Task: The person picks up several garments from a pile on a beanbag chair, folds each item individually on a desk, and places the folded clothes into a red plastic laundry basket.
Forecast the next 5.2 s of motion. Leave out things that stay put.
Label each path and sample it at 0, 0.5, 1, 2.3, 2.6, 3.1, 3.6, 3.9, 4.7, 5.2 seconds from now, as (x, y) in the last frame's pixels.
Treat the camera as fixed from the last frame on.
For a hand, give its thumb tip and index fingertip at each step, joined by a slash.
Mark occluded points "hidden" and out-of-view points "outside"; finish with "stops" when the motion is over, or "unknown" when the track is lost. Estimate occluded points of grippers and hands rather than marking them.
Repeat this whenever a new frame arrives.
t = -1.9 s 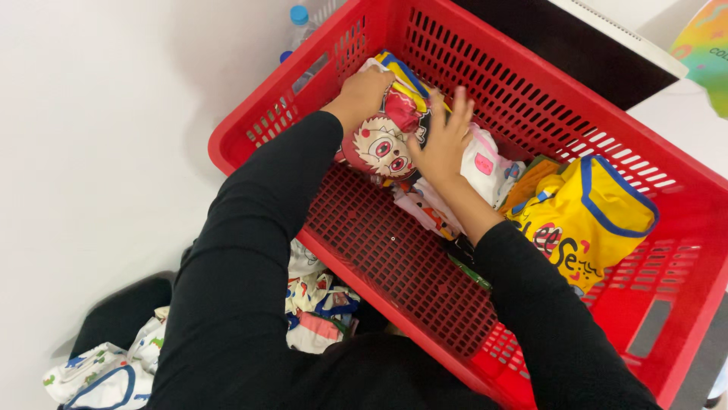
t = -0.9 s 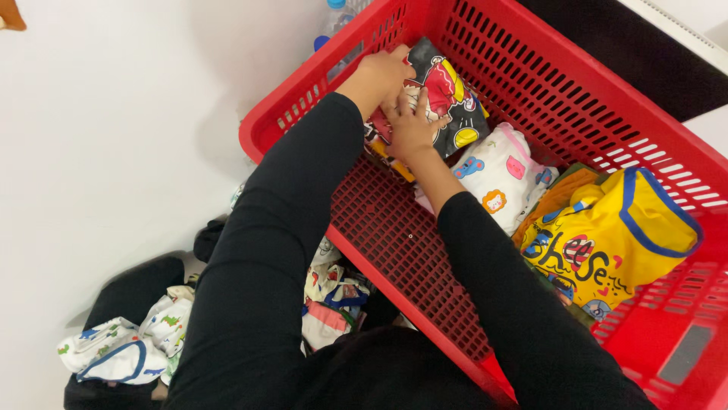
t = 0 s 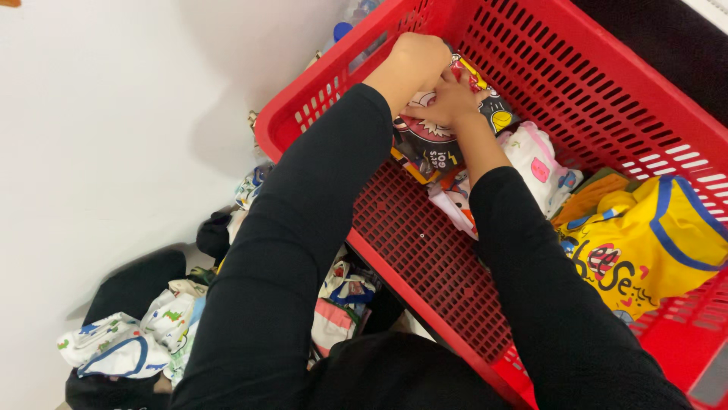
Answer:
black cartoon-print shirt: (446, 117) (440, 112) (417, 89) (417, 107) stops
multicolor striped pants: hidden hidden hidden (276, 365) (276, 365) (276, 365) (255, 346) (236, 385) outside outside
left hand: (429, 75)/(432, 66) (423, 79)/(427, 70) (454, 130)/(473, 119) (404, 375)/(415, 339) (236, 359)/(236, 324) (223, 376)/(209, 358) (246, 405)/(215, 379) outside/(197, 386) outside outside
right hand: (402, 119)/(423, 74) (406, 120)/(425, 78) (501, 167)/(500, 121) (427, 365)/(415, 327) (278, 393)/(234, 381) (254, 329)/(244, 313) (273, 328)/(270, 322) (274, 357)/(260, 349) outside outside

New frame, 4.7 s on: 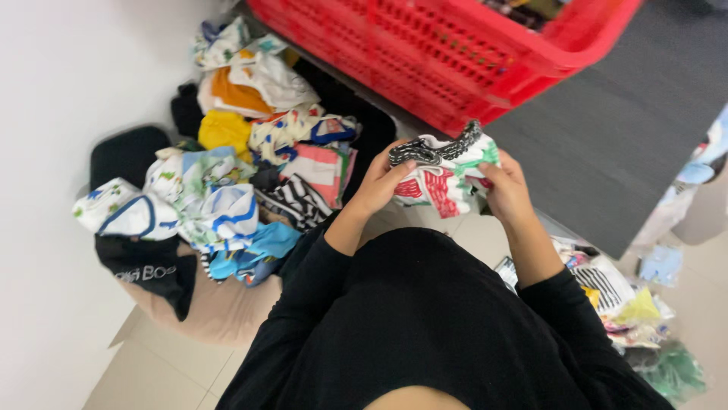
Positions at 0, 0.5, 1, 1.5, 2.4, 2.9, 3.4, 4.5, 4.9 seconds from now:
multicolor striped pants: (444, 171) outside outside (605, 122) (586, 132) (605, 144) (614, 147) (616, 137) (601, 39)
left hand: (412, 162)/(417, 145) (696, 134)/(713, 117) (705, 164)/(720, 157) (513, 159)/(528, 142) (527, 148)/(510, 128) (576, 145)/(546, 114) (590, 162)/(554, 143) (642, 195)/(629, 159) (596, 212)/(572, 189)
right hand: (483, 167)/(477, 154) outside outside (615, 217)/(626, 199) (707, 93)/outside (687, 144)/(715, 127) (637, 166)/(659, 142) (641, 182)/(643, 155) (641, 75)/(638, 50)

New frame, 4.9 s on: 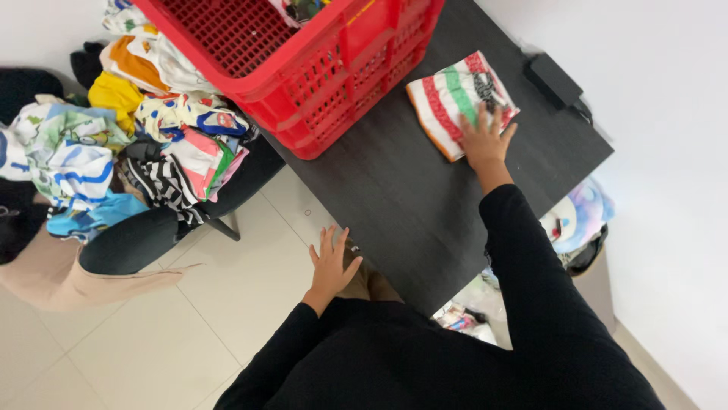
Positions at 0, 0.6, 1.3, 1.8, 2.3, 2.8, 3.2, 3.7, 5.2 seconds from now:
multicolor striped pants: (461, 102) (443, 101) stops
pink and white striped shirt: (197, 159) (197, 159) (149, 156) (85, 149) (108, 155) (305, 274) (422, 249) (431, 241) (475, 100)
left hand: (361, 259)/(347, 230) (219, 237)/(204, 214) (162, 176)/(163, 171) (64, 149)/(56, 132) (31, 131)/(66, 119) (211, 262)/(243, 254) (360, 239)/(371, 228) (391, 251)/(392, 229) (454, 113)/(462, 111)
right hand: (458, 144)/(459, 119) (243, 252)/(230, 226) (171, 211)/(167, 196) (127, 205)/(129, 185) (131, 158)/(129, 147) (396, 280)/(395, 276) (475, 256)/(488, 250) (446, 251)/(471, 238) (439, 212)/(433, 209)

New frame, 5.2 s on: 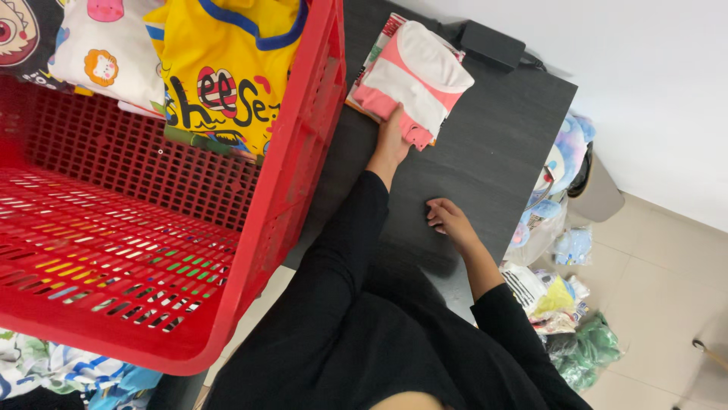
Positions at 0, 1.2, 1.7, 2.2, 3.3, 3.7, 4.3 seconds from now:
pink and white striped shirt: (414, 80) (380, 118) stops
cream dotted bear shirt with blue collar: (132, 240) (132, 240) (132, 240) (132, 240) (40, 258) (79, 286) (114, 342)
left hand: (401, 103)/(405, 94) (363, 205)/(361, 195) (268, 304)/(266, 294) (177, 287)/(166, 285) (32, 294)/(48, 274) (54, 333)/(54, 324) (89, 378)/(87, 361)
right hand: (435, 206)/(427, 205) (417, 227)/(414, 222) (334, 301)/(326, 293) (235, 296)/(236, 290) (137, 317)/(123, 291) (81, 294)/(73, 283) (124, 351)/(97, 344)

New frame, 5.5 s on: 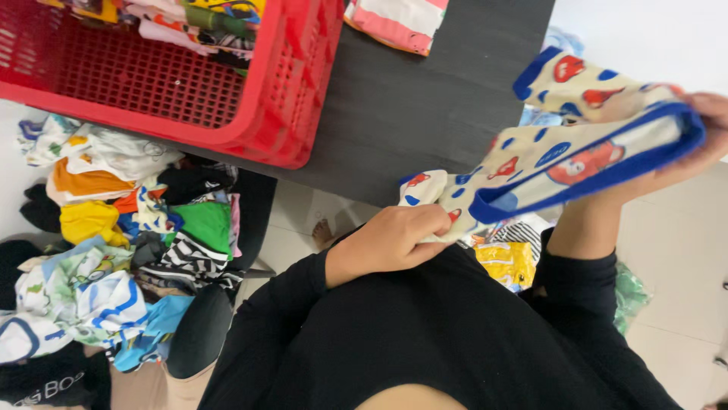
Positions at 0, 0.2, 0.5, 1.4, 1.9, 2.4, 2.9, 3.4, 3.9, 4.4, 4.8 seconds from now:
cream dotted bear shirt with blue collar: (546, 154) (559, 120) (464, 128) (453, 129) (447, 150) (449, 160) (445, 161) (439, 161) (437, 163) (442, 154) (442, 172)
left hand: (442, 244)/(438, 232) (468, 198)/(449, 172) (410, 188)/(402, 158) (402, 129)/(392, 117) (393, 162)/(388, 135) (416, 93)/(410, 82) (402, 149)/(403, 143) (399, 149)/(398, 143) (419, 146)/(412, 120) (378, 197)/(378, 183) (180, 248)/(171, 238)
right hand: (628, 92)/(673, 86) (601, 24)/(605, 14) (489, 105)/(482, 86) (512, 177)/(512, 167) (511, 196)/(524, 176) (527, 128)/(530, 117) (512, 141)/(512, 134) (468, 109)/(466, 103) (470, 164)/(478, 137) (430, 169)/(431, 148) (238, 239)/(223, 231)

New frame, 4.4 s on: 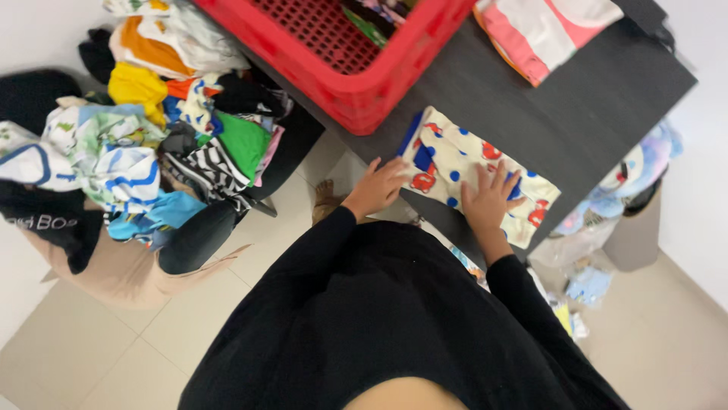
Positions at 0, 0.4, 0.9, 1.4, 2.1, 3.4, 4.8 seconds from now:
cream dotted bear shirt with blue collar: (478, 177) (470, 193) (470, 193) (470, 193) (470, 193) (470, 193) (548, 223)
cream dotted bear pants: (200, 105) (200, 105) (176, 107) (210, 109) (318, 155) (577, 184) hidden
left hand: (396, 187)/(403, 174) (199, 146)/(196, 133) (179, 97)/(170, 82) (148, 142)/(151, 135) (245, 165)/(232, 135) (701, 209)/(708, 182) (589, 202)/(597, 183)
right hand: (458, 185)/(469, 166) (252, 163)/(243, 149) (225, 162)/(219, 153) (209, 72)/(195, 85) (293, 170)/(315, 122) (588, 281)/(595, 267) (569, 279)/(547, 269)

